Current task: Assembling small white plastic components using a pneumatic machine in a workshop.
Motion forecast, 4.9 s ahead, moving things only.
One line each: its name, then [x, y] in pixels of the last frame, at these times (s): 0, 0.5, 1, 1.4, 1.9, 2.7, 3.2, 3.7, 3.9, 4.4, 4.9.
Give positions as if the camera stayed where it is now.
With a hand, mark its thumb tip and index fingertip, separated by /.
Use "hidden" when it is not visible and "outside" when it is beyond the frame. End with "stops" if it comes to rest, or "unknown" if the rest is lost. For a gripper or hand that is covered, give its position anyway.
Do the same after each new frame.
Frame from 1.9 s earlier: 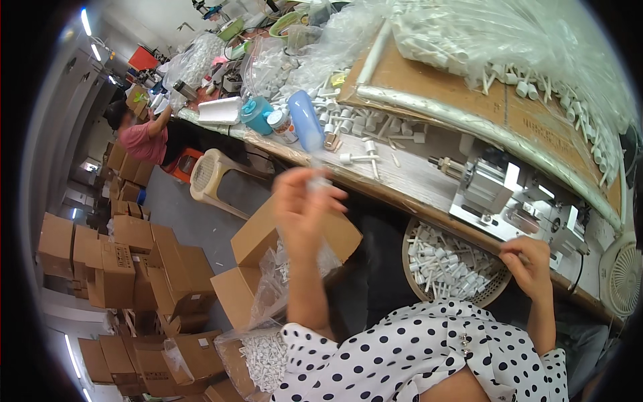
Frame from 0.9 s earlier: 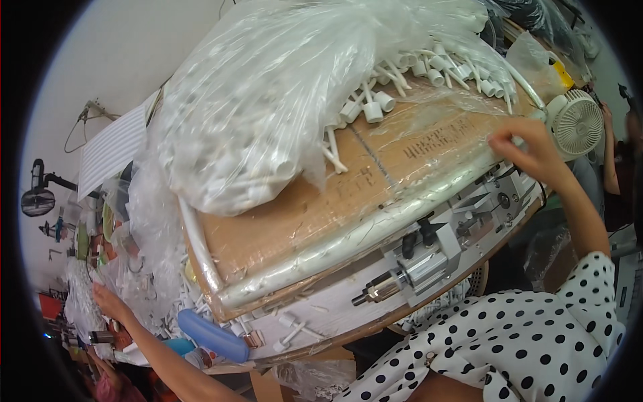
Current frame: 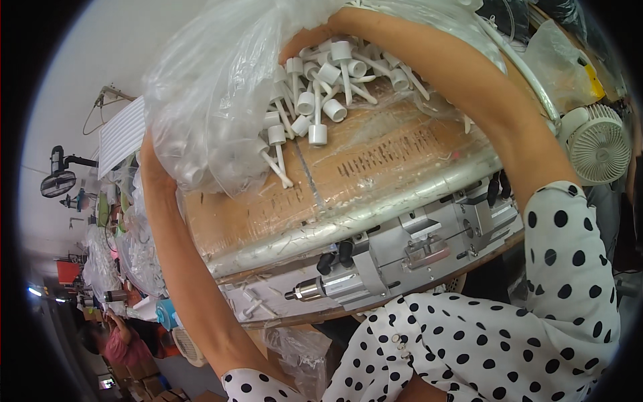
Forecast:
large clear plastic bag of white parts: [216, 106] [225, 116] [196, 116] [207, 106] [218, 167] stops
white plastic stemmed cap: hidden hidden hidden hidden [374, 160] [421, 235] [438, 281] hidden hidden hidden hidden
white plastic stemmed cap: hidden hidden hidden hidden [281, 227] [398, 319] [437, 299] [433, 252] [454, 296] hidden hidden
white plastic stemmed cap: hidden hidden hidden hidden hidden hidden [408, 136] [505, 236] [503, 268] [419, 238] [432, 271]
white plastic stemmed cap: hidden hidden hidden hidden hidden hidden hidden hidden hidden [270, 199] [384, 267]
left hand: [163, 119]/[175, 106] [192, 112]/[196, 98] [238, 167]/[199, 132] [217, 176]/[188, 145] [283, 207]/[265, 206] [380, 313]/[365, 289] [415, 289]/[418, 275] [420, 275]/[428, 255] [404, 251]/[390, 238] [267, 198]/[259, 182] [383, 282]/[378, 259]
right hand: [272, 64]/[279, 59] [241, 73]/[242, 59] [228, 99]/[228, 89] [283, 95]/[273, 83] [376, 167]/[378, 143] [429, 272]/[428, 263] [406, 137]/[413, 122] [498, 240]/[488, 216] [497, 269]/[494, 249] [429, 272]/[434, 264] [411, 125]/[419, 109]

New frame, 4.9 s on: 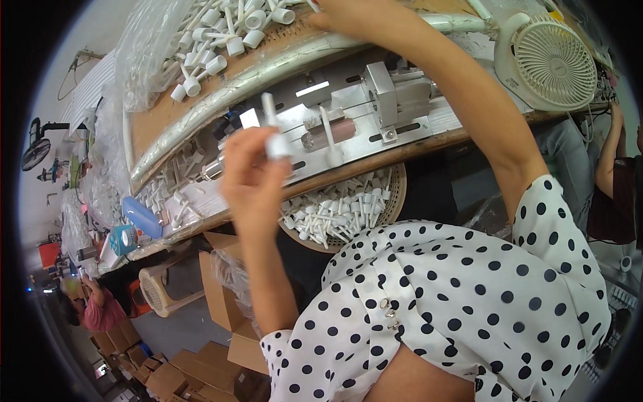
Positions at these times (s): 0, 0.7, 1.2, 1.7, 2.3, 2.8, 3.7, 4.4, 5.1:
white plastic stemmed cap: [275, 136] [322, 111] hidden hidden hidden hidden hidden hidden hidden
white plastic stemmed cap: [313, 6] [375, 105] hidden hidden hidden hidden hidden hidden hidden
white plastic stemmed cap: hidden hidden [184, 113] [318, 111] [351, 173] hidden hidden hidden hidden
white plastic stemmed cap: hidden hidden hidden [316, 44] [339, 135] [317, 113] hidden hidden hidden
white plastic stemmed cap: hidden hidden hidden [212, 75] [203, 76] [201, 140] [323, 157] [331, 143] hidden
white plastic stemmed cap: hidden hidden hidden hidden hidden hidden hidden [382, 128] [320, 114]
left hand: [277, 154]/[268, 126] [329, 148]/[327, 117] [199, 117]/[189, 103] [342, 153]/[332, 128] [220, 69]/[195, 77] [191, 155]/[196, 132] [335, 172]/[329, 152] [303, 84]/[286, 75] [238, 82]/[236, 80]
right hand: [310, 17]/[320, 5] [374, 92]/[357, 72] [299, 41]/[315, 32] [325, 59]/[326, 46] [351, 155]/[348, 136] [339, 149]/[343, 145] outside [380, 155]/[378, 122] [339, 170]/[340, 147]

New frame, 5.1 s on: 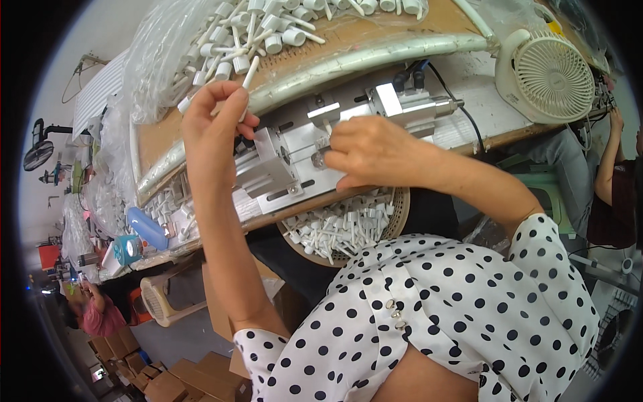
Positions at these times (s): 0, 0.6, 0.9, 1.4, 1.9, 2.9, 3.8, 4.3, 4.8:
white plastic stemmed cap: [244, 90] [326, 128] [331, 126] hidden hidden hidden hidden hidden hidden
white plastic stemmed cap: hidden [310, 47] [390, 108] [329, 123] [353, 168] hidden hidden hidden hidden
white plastic stemmed cap: hidden hidden hidden [235, 58] [275, 142] [364, 194] hidden hidden hidden
white plastic stemmed cap: hidden hidden hidden hidden [271, 40] [333, 130] hidden hidden hidden
white plastic stemmed cap: hidden hidden hidden hidden hidden [217, 63] [329, 129] [341, 153] hidden
white plastic stemmed cap: hidden hidden hidden hidden hidden hidden [312, 23] [346, 81] [329, 125]
left hand: [250, 95]/[247, 93] [353, 165]/[345, 150] [347, 155]/[339, 136] [239, 60]/[223, 56] [284, 152]/[275, 140] [223, 66]/[208, 62] [348, 158]/[340, 148] [313, 139]/[304, 128] [188, 111]/[188, 96]
right hand: [346, 184]/[348, 161] [319, 58]/[317, 48] [390, 123]/[381, 99] [344, 173]/[344, 159] [282, 45]/[292, 36] [351, 172]/[348, 168] [320, 22]/[318, 13] [353, 93]/[348, 78] [348, 166]/[341, 156]

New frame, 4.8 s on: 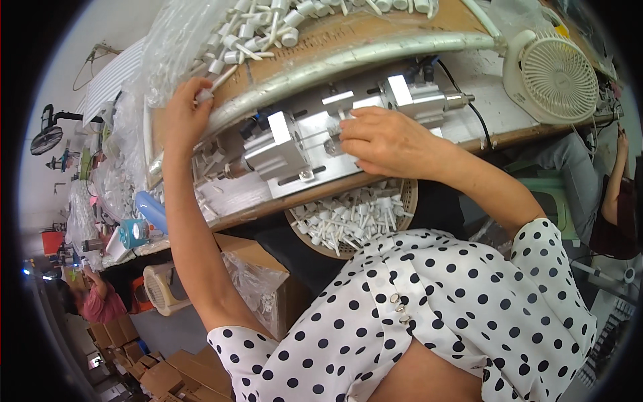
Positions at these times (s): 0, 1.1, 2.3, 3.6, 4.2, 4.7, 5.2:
white plastic stemmed cap: [209, 90] [342, 120] hidden hidden hidden hidden hidden
white plastic stemmed cap: hidden [391, 105] [364, 198] hidden hidden hidden hidden
white plastic stemmed cap: hidden hidden [248, 113] [343, 118] [377, 179] hidden hidden
white plastic stemmed cap: hidden hidden [336, 43] [371, 42] [342, 118] [355, 146] hidden
white plastic stemmed cap: hidden hidden hidden [249, 82] [238, 78] [239, 124] [344, 116]
left hand: [205, 99]/[206, 84] [365, 158]/[356, 143] [238, 98]/[232, 81] [365, 157]/[359, 137] [235, 76]/[229, 66] [252, 129]/[238, 118] [367, 152]/[357, 143]
right hand: [360, 156]/[354, 146] [399, 121]/[388, 99] [343, 49]/[332, 40] [380, 49]/[369, 38] [360, 169]/[365, 148] [329, 105]/[328, 91] [341, 41]/[336, 37]

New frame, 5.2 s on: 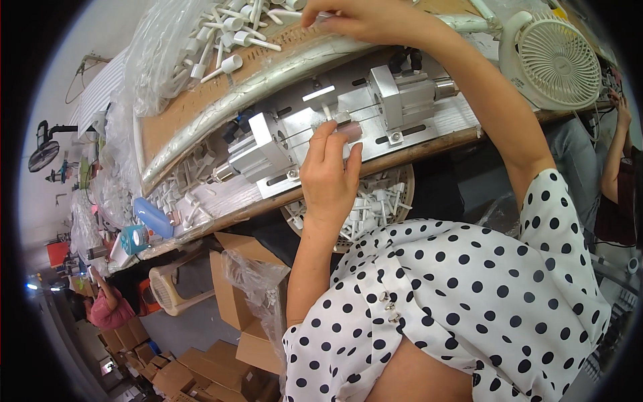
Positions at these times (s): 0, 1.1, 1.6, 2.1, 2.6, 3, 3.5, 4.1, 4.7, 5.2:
white plastic stemmed cap: [323, 18] [340, 144] hidden hidden hidden hidden hidden hidden hidden hidden
white plastic stemmed cap: [227, 66] [240, 136] [326, 111] [351, 158] hidden hidden hidden hidden hidden hidden
white plastic stemmed cap: hidden [244, 46] [237, 34] [375, 141] [328, 110] [343, 153] hidden hidden hidden hidden
white plastic stemmed cap: hidden hidden hidden hidden [228, 24] [236, 132] [325, 115] [342, 146] hidden hidden
white plastic stemmed cap: hidden hidden hidden hidden hidden hidden [304, 18] [363, 85] [329, 114] [367, 179]
white plastic stemmed cap: hidden hidden hidden hidden hidden hidden hidden hidden [240, 16] [219, 101]
left hand: [357, 147]/[345, 139] [261, 131]/[247, 121] [356, 148]/[346, 134] [281, 72]/[285, 62] [235, 17]/[233, 15] [225, 119]/[229, 99] [350, 151]/[337, 128] [278, 63]/[270, 55] [245, 25]/[235, 26] [217, 86]/[225, 78]
right hand: [321, 33]/[317, 29] [321, 132]/[308, 104] [258, 42]/[250, 37] [372, 159]/[358, 125] [347, 161]/[330, 144] [323, 86]/[316, 70] [312, 18]/[308, 11] [366, 103]/[362, 78] [345, 160]/[348, 147] [290, 45]/[279, 44]

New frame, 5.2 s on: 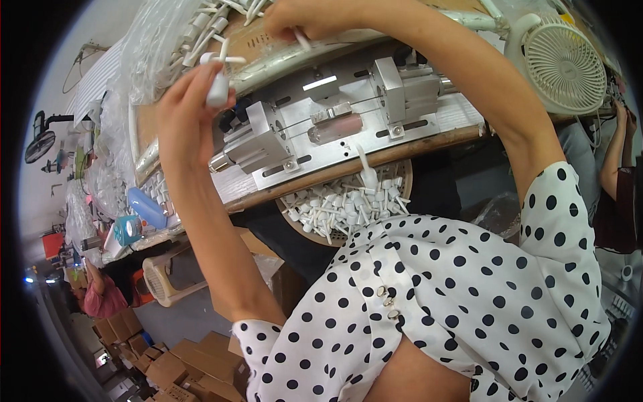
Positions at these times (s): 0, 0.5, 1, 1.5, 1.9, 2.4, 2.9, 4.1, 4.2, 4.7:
white plastic stemmed cap: [218, 85] [331, 102] [358, 150] hidden hidden hidden hidden hidden hidden hidden
white plastic stemmed cap: [301, 38] [350, 44] [363, 125] [330, 102] [343, 149] hidden hidden hidden hidden hidden
white plastic stemmed cap: [216, 59] [216, 59] [217, 62] [219, 73] [323, 144] [330, 105] [367, 179] hidden hidden hidden
white plastic stemmed cap: outside outside outside outside [380, 9] [407, 42] [334, 110] hidden hidden hidden
white plastic stemmed cap: hidden hidden hidden hidden hidden hidden [222, 26] [330, 106] [333, 102] hidden
white plastic stemmed cap: hidden hidden hidden hidden hidden hidden hidden outside [378, 9] [332, 103]
left hand: [217, 71]/[225, 63] [353, 147]/[346, 125] [211, 66]/[220, 41] [224, 85]/[213, 70] [331, 152]/[324, 141] [354, 139]/[347, 126] [232, 26]/[208, 38] [340, 156]/[345, 128] [339, 146]/[338, 118] [303, 17]/[271, 25]
right hand: [296, 31]/[284, 30] [354, 60]/[335, 43] [370, 142]/[366, 115] [347, 151]/[347, 133] [402, 12]/[395, 8] [401, 71]/[396, 43] [352, 164]/[356, 142] outside [381, 18]/[362, 1] [350, 151]/[338, 150]

